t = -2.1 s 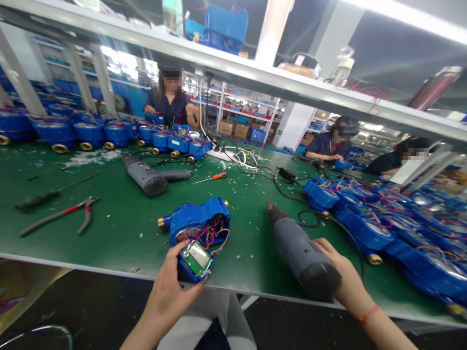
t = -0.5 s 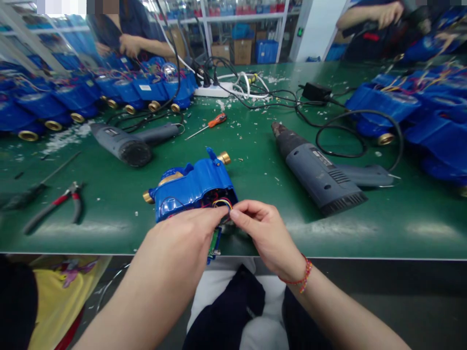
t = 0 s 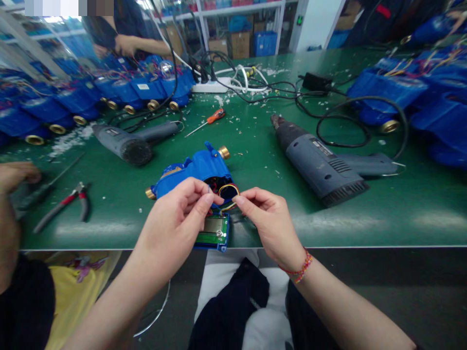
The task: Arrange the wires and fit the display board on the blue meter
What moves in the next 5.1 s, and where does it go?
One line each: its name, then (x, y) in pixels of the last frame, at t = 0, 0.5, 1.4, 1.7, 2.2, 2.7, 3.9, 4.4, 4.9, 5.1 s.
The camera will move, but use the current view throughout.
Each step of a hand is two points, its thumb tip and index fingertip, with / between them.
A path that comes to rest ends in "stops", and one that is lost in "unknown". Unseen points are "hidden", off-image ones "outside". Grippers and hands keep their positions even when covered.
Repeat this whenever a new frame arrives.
blue water meter body: (191, 178) (191, 178) (192, 181) (192, 182) (191, 185) stops
green display board in blue holder: (213, 231) (217, 231) (219, 236) (216, 240) (214, 244) (213, 247) (211, 249) (213, 248) (209, 251) (209, 251)
bundle of coloured wires: (227, 195) (222, 195) (216, 194) (215, 197) (212, 200) (214, 203) (212, 208) (210, 208) (207, 209) (206, 209)
left hand: (216, 194)/(216, 204) (221, 208)/(218, 209) (217, 210)/(216, 212) (220, 214)/(219, 219) (213, 216)/(211, 223) (214, 220)/(214, 225) (213, 220)/(214, 225) (211, 222)/(220, 224) (206, 219)/(209, 230) (207, 219)/(208, 230)
right hand: (232, 198)/(234, 206) (228, 203)/(228, 208) (223, 209)/(223, 209) (221, 212)/(224, 223) (246, 197)/(243, 214) (222, 211)/(219, 222) (239, 212)/(237, 221) (217, 219)/(219, 221) (210, 222)/(218, 226) (210, 223)/(219, 225)

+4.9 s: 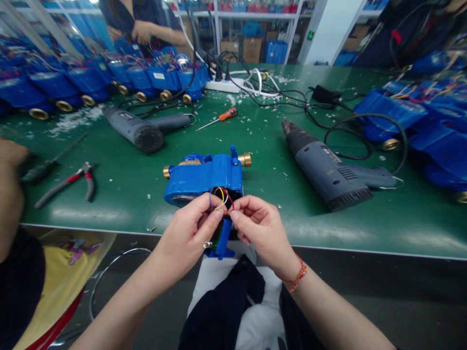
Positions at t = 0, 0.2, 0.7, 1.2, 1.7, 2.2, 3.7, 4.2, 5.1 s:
left hand: (223, 208)/(223, 220) (223, 208)/(223, 219) (227, 219)/(222, 221) (220, 214)/(219, 224) (224, 219)/(224, 211) (215, 202)/(215, 213) (230, 213)/(227, 219) (224, 214)/(228, 218) (225, 210)/(231, 214)
right hand: (228, 212)/(234, 216) (229, 211)/(234, 216) (228, 214)/(232, 219) (227, 215)/(229, 219) (227, 219)/(229, 226) (227, 215)/(229, 225) (232, 204)/(234, 214) (236, 208)/(229, 215) (235, 202)/(237, 210)

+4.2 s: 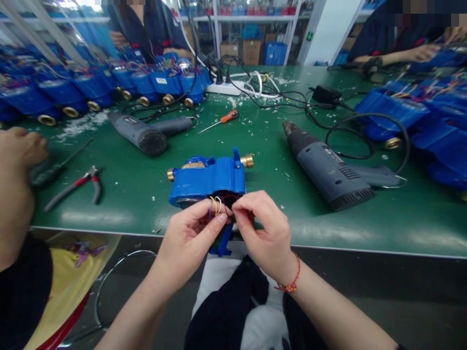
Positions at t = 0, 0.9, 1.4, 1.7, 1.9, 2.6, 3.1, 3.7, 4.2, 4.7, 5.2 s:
green display board in blue holder: (223, 242) (220, 243) (222, 242) (224, 242) (224, 242) (223, 254) (215, 255) (209, 256) stops
left hand: (227, 215)/(232, 219) (229, 211)/(234, 215) (230, 207)/(226, 216) (225, 204)/(220, 213) (225, 204)/(220, 212) (231, 223)/(232, 225) (226, 217)/(226, 225) stops
right hand: (240, 209)/(233, 216) (238, 203)/(240, 211) (239, 205)/(238, 212) (244, 197)/(245, 206) (243, 202)/(236, 211) (232, 214)/(234, 221) (248, 203)/(244, 216) (225, 218)/(227, 225) (236, 212)/(236, 223) (251, 204)/(250, 217) (228, 219)/(229, 220)

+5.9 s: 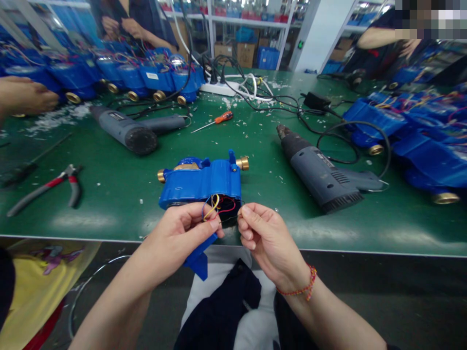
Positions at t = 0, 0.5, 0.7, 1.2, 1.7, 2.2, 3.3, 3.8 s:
left hand: (224, 222)/(219, 230) (216, 219)/(228, 222) (217, 219)/(227, 221) (221, 227)/(219, 230) (224, 224)/(220, 233) (223, 223)/(220, 229) stops
right hand: (240, 207)/(242, 217) (239, 211)/(243, 221) (236, 212)/(243, 222) (230, 218)/(227, 220) (222, 218)/(226, 227) (229, 211)/(225, 222) (235, 207)/(234, 220) (223, 215)/(223, 225)

